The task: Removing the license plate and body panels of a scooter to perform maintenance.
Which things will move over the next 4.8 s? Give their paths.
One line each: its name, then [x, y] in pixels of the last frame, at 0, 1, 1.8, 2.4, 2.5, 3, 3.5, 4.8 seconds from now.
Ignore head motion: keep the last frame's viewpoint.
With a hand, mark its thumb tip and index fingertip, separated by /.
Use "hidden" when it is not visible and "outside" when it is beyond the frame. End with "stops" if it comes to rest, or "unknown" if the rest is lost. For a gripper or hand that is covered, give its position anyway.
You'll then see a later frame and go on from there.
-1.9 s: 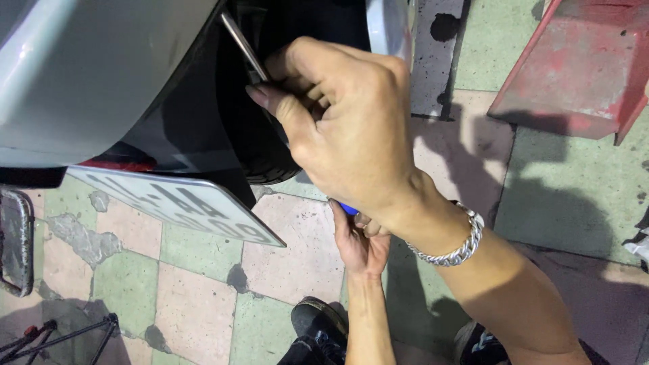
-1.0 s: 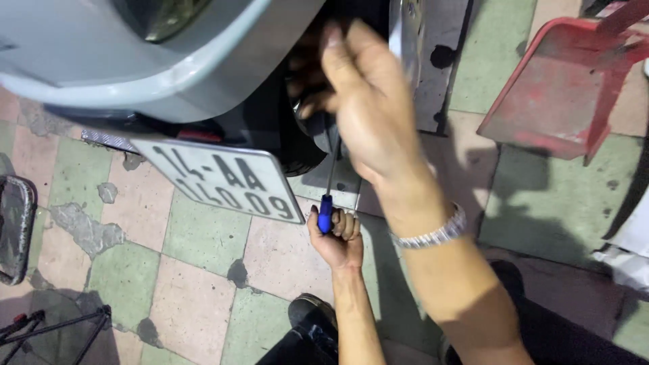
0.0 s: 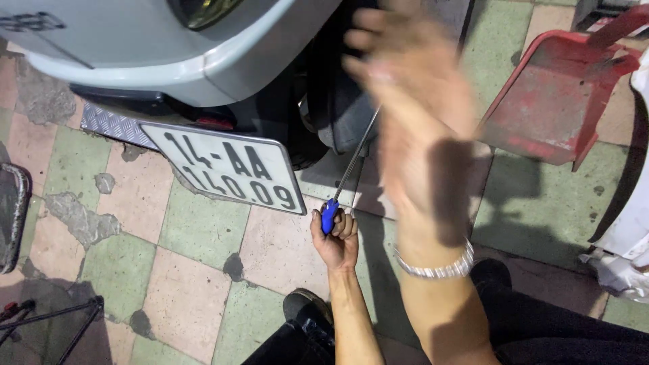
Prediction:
blue-handled long screwdriver: [355, 157] [347, 130] [337, 121] [339, 118] [343, 114] [345, 116] [346, 117] [360, 96]
left hand: [316, 213]/[337, 224] [349, 86]/[345, 96] [340, 70]/[337, 76] [342, 70]/[338, 73] [345, 67]/[341, 71] [344, 62]/[340, 72] [336, 59]/[338, 67] [330, 45]/[331, 49]
right hand: [371, 70]/[399, 3] [400, 183]/[382, 167] [401, 164]/[391, 156] [404, 160]/[392, 152] [406, 155]/[396, 148] [406, 155]/[393, 143] [396, 157]/[378, 158] [386, 138]/[384, 132]

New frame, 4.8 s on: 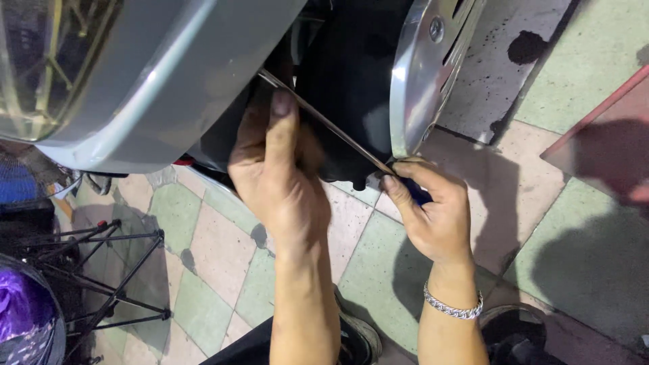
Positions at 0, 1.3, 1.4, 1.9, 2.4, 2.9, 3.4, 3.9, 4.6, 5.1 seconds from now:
blue-handled long screwdriver: [347, 140] [478, 146] [478, 147] [471, 148] [468, 145] [534, 206] hidden hidden hidden hidden
small metal screw: hidden hidden hidden hidden hidden [339, 145] outside outside hidden hidden
left hand: [283, 102]/[291, 100] [248, 84]/[268, 110] [243, 86]/[268, 112] [247, 93]/[256, 117] [243, 95]/[262, 121] [326, 106]/[341, 143] [142, 335]/[131, 360] outside outside outside
right hand: [388, 179]/[391, 168] [454, 198]/[445, 205] [454, 199]/[446, 204] [445, 197]/[440, 203] [440, 196]/[436, 204] [485, 194]/[456, 229] unknown

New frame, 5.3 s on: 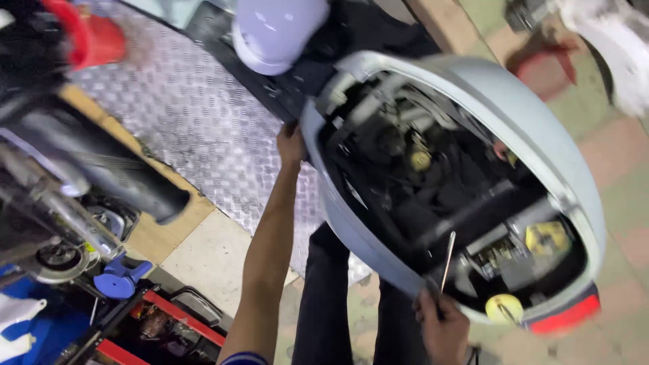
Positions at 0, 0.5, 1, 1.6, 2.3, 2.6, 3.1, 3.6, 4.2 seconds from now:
blue-handled long screwdriver: [442, 289] [587, 306] [559, 275] [580, 281] [575, 278] [603, 274] [580, 274] [612, 277] [568, 275]
pale blue scooter rear body shell with tail light: [456, 191] [443, 187] [451, 185] [465, 188] [458, 187] [473, 183] [467, 190] [475, 187] [454, 180]
left hand: [300, 126]/[300, 118] [398, 242]/[343, 221] [396, 244]/[344, 215] [412, 251]/[355, 215] [318, 143]/[315, 127] [350, 147]/[334, 118] [325, 134]/[303, 102] [342, 113]/[324, 89] [336, 151]/[312, 133]
right hand: [425, 294]/[417, 305] [555, 308]/[597, 310] [550, 286]/[593, 270] [575, 294]/[625, 262] [569, 291]/[620, 257] [600, 282]/[638, 251] [579, 285]/[627, 252] [608, 285]/outside [566, 287]/[623, 249]

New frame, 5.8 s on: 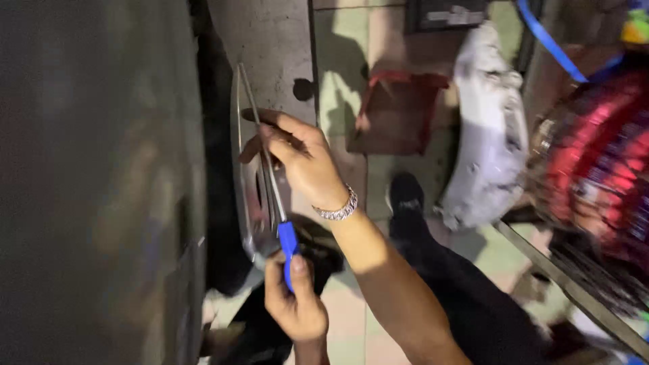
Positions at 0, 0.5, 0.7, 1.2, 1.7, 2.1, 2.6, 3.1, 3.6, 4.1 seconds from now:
blue-handled long screwdriver: [272, 182] [248, 132] [242, 124] [265, 78] [244, 42] [235, 34] [232, 32] stops
right hand: [261, 134]/[249, 121] [236, 83]/[210, 67] [236, 86]/[201, 73] [247, 15]/[224, 8] outside outside outside outside outside outside

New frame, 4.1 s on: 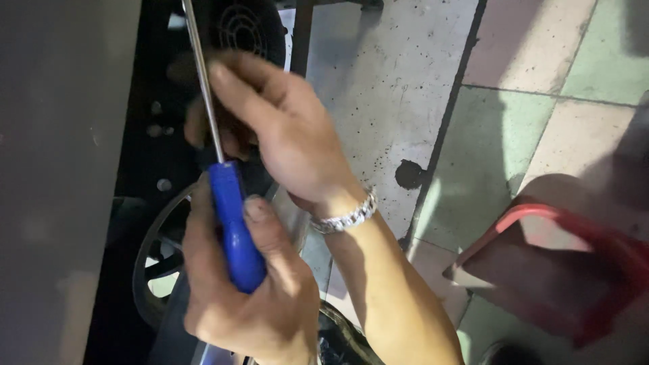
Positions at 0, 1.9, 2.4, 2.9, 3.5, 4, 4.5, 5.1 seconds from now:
blue-handled long screwdriver: [213, 127] [219, 144] [218, 143] [225, 148] [223, 150] [218, 153] [233, 151] [237, 145]
left hand: [248, 204]/[202, 190] [246, 261]/[232, 234] [246, 250]/[246, 253] [227, 251]/[276, 237] [231, 271]/[259, 238] [256, 261]/[242, 238] [284, 249]/[238, 252] [218, 267]/[273, 231]
right hand: [216, 73]/[184, 78] [191, 110]/[184, 121] [186, 100]/[182, 114] [188, 92]/[185, 100] [192, 94]/[186, 105] [179, 95]/[186, 99] [188, 89]/[197, 93] [193, 95]/[206, 96]

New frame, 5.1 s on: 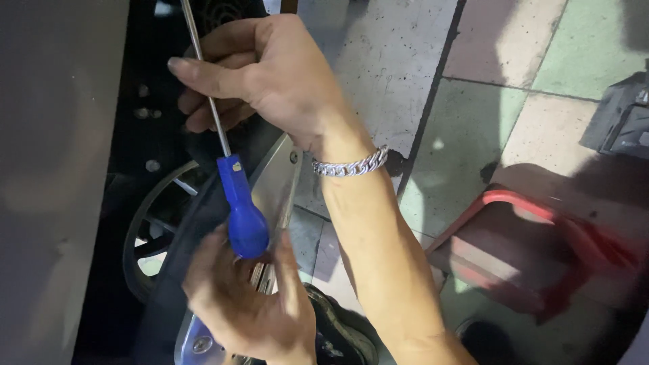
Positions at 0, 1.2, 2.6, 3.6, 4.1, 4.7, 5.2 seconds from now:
blue-handled long screwdriver: [217, 122] [243, 116] [411, 182] outside hidden hidden hidden
left hand: [200, 239]/[252, 206] [212, 226]/[265, 204] [414, 239]/[396, 264] outside unknown
right hand: [172, 69]/[186, 73] outside outside outside unknown

